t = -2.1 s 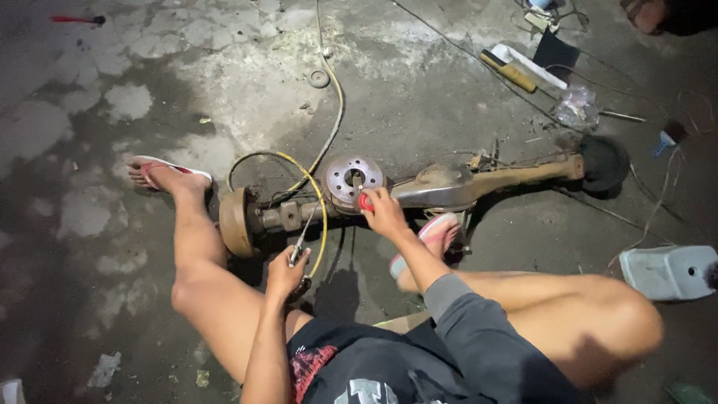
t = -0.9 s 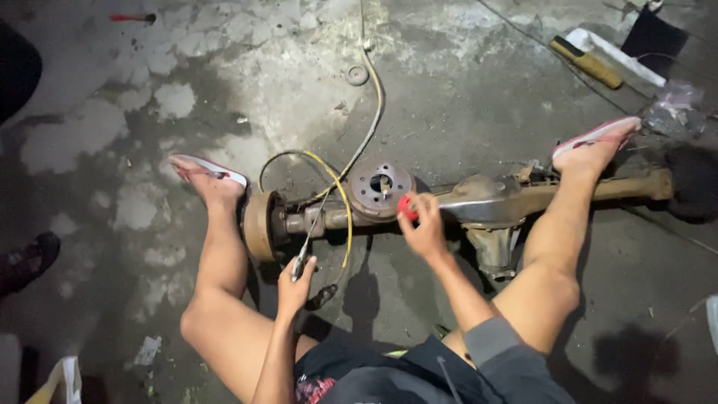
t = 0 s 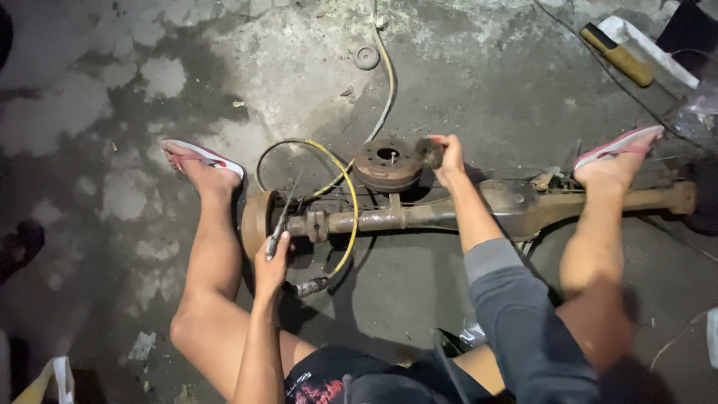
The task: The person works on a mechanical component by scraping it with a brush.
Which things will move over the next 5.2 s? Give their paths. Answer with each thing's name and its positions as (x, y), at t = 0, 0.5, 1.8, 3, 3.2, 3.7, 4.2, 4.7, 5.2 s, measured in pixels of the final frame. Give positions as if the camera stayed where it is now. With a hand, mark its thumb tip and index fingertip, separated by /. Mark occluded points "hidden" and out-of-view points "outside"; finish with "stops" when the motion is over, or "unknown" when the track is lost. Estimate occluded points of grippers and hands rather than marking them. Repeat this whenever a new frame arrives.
air blow gun with yellow hose: (275, 240) (277, 242) (180, 334) (290, 278) (288, 270) (290, 253) (284, 249) (280, 248) (278, 253)
rusty axle housing with brake drums: (449, 210) (430, 210) (454, 219) (436, 212) (426, 211) (426, 211) (455, 216) (447, 213) (449, 217)
left hand: (286, 235)/(289, 245) (288, 236)/(290, 247) (181, 308)/(205, 312) (303, 271)/(305, 284) (299, 261)/(301, 272) (300, 247)/(297, 255) (295, 247)/(286, 252) (293, 243)/(284, 249) (290, 245)/(283, 253)
right hand: (442, 137)/(428, 138) (390, 158)/(401, 157) (389, 220)/(395, 219) (407, 155)/(407, 156) (389, 163)/(400, 156) (393, 157)/(405, 157) (396, 225)/(400, 225) (383, 240)/(385, 238) (380, 235)/(391, 221)

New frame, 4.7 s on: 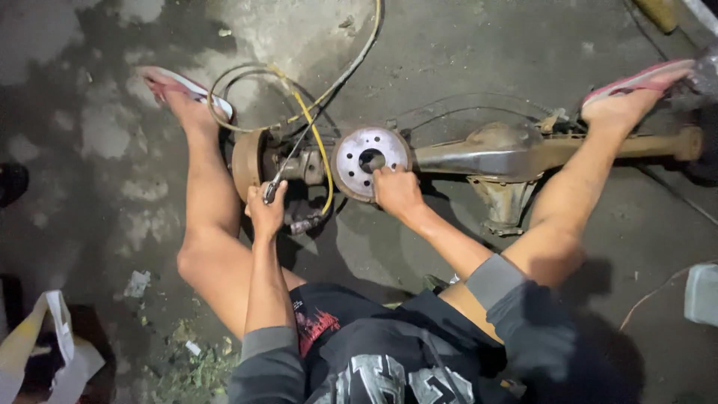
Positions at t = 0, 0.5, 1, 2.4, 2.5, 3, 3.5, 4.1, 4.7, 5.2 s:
red wire cup brush: hidden hidden (399, 169) (388, 184) (390, 185) (407, 178) (396, 192) (405, 189) (399, 193) (407, 188)
air blow gun with yellow hose: (273, 189) (270, 192) (285, 216) (286, 234) (278, 228) (272, 220) (282, 224) (273, 226) (284, 234) (281, 225)
left hand: (285, 184)/(276, 190) (282, 184)/(275, 193) (296, 210)/(294, 220) (305, 229)/(298, 239) (298, 221)/(292, 231) (291, 216)/(285, 218) (297, 224)/(291, 227) (284, 227)/(281, 230) (293, 237)/(288, 235) (294, 226)/(290, 230)
right hand: (380, 182)/(383, 180) (377, 176)/(389, 163) (393, 179)/(397, 157) (378, 197)/(390, 172) (379, 199)/(388, 173) (395, 186)/(412, 165) (385, 203)/(396, 178) (395, 198)/(406, 178) (392, 204)/(397, 182) (398, 197)/(409, 176)

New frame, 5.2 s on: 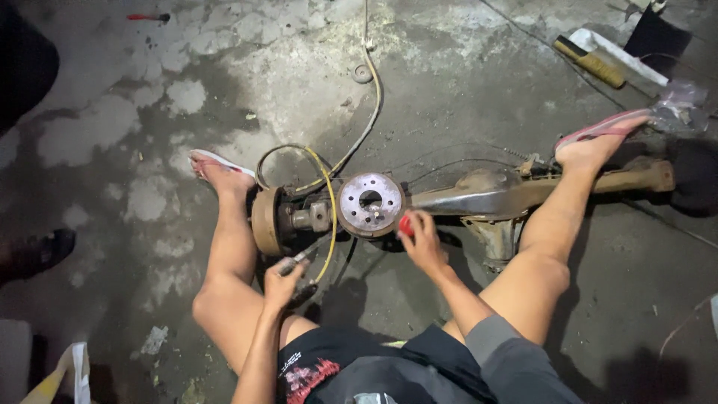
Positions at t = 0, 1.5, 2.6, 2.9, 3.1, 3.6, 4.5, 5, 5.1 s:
red wire cup brush: (405, 224) (414, 214) (388, 233) (388, 231) (406, 216) (396, 227) (384, 236) (395, 227) (389, 233)
right hand: (398, 234)/(405, 214) (409, 222)/(418, 206) (385, 247)/(386, 221) (384, 243)/(385, 218) (397, 226)/(409, 205) (390, 238)/(394, 213) (382, 249)/(382, 227) (389, 237)/(395, 214) (386, 246)/(386, 224)

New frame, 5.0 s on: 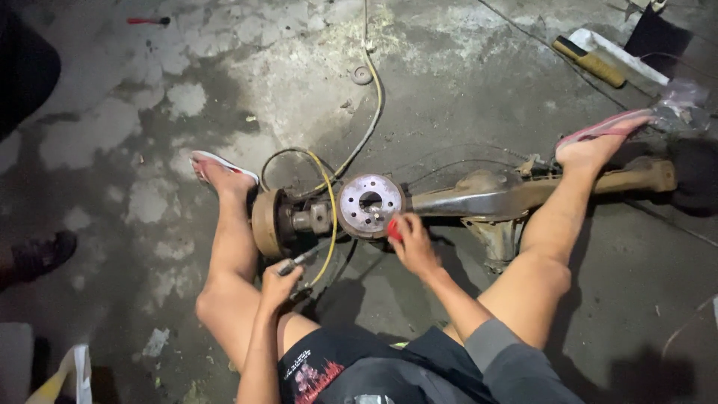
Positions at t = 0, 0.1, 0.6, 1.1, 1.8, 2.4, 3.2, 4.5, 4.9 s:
red wire cup brush: (395, 228) (389, 235) (392, 230) (401, 223) (397, 224) (409, 219) (389, 236) stops
right hand: (390, 238)/(395, 215) (387, 248)/(386, 225) (387, 242)/(390, 219) (395, 233)/(403, 211) (391, 236)/(398, 212) (402, 229)/(412, 208) (385, 250)/(384, 230) stops

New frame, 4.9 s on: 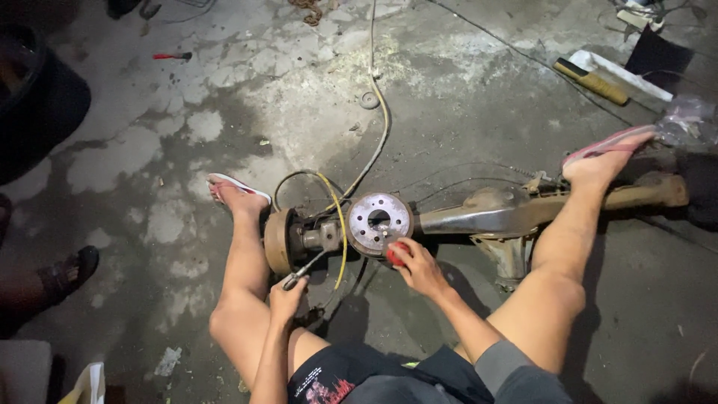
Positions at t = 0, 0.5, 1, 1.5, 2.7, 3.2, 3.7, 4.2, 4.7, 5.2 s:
red wire cup brush: (396, 254) (409, 237) (395, 250) (414, 235) (398, 253) (417, 238) (402, 251) (414, 244) (404, 252) (409, 246)
air blow gun with yellow hose: (295, 278) (311, 290) (294, 279) (310, 291) (307, 285) (298, 280) (313, 289) (303, 281) (304, 284) (307, 286)
left hand: (305, 279)/(302, 280) (322, 296)/(319, 294) (307, 281)/(303, 284) (322, 298)/(318, 297) (315, 287)/(313, 289) (310, 282)/(308, 282) (323, 296)/(320, 293) (313, 284)/(309, 282) (313, 289)/(309, 288) (318, 292)/(316, 291)
right hand: (394, 266)/(389, 247) (405, 247)/(410, 226) (392, 264)/(390, 242) (408, 244)/(417, 223) (395, 266)/(391, 245) (409, 247)/(418, 228) (397, 265)/(396, 244) (409, 253)/(415, 233) (398, 263)/(399, 243) (404, 256)/(405, 236)

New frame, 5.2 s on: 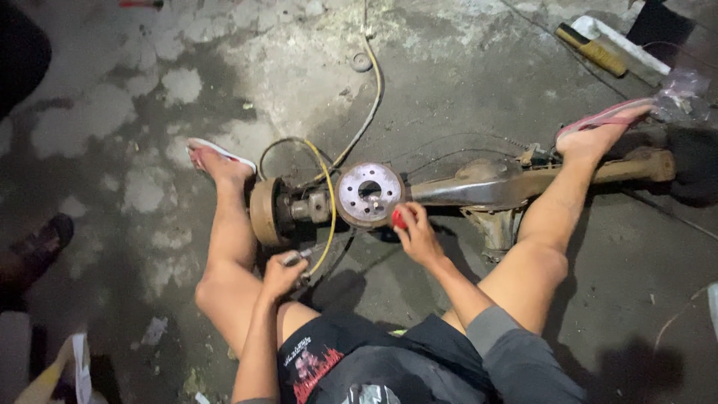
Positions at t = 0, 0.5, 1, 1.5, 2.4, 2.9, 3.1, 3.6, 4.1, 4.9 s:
air blow gun with yellow hose: (296, 258) (292, 256) (291, 259) (291, 258) (293, 258) (294, 260) (293, 258) (283, 251) (294, 258) (286, 253)
left hand: (308, 265)/(305, 264) (301, 260)/(296, 256) (301, 264)/(299, 263) (301, 261)/(295, 256) (303, 264)/(299, 259) (303, 266)/(300, 266) (302, 262)/(298, 263) (296, 253)/(291, 254) (305, 265)/(302, 263) (299, 257)/(296, 256)

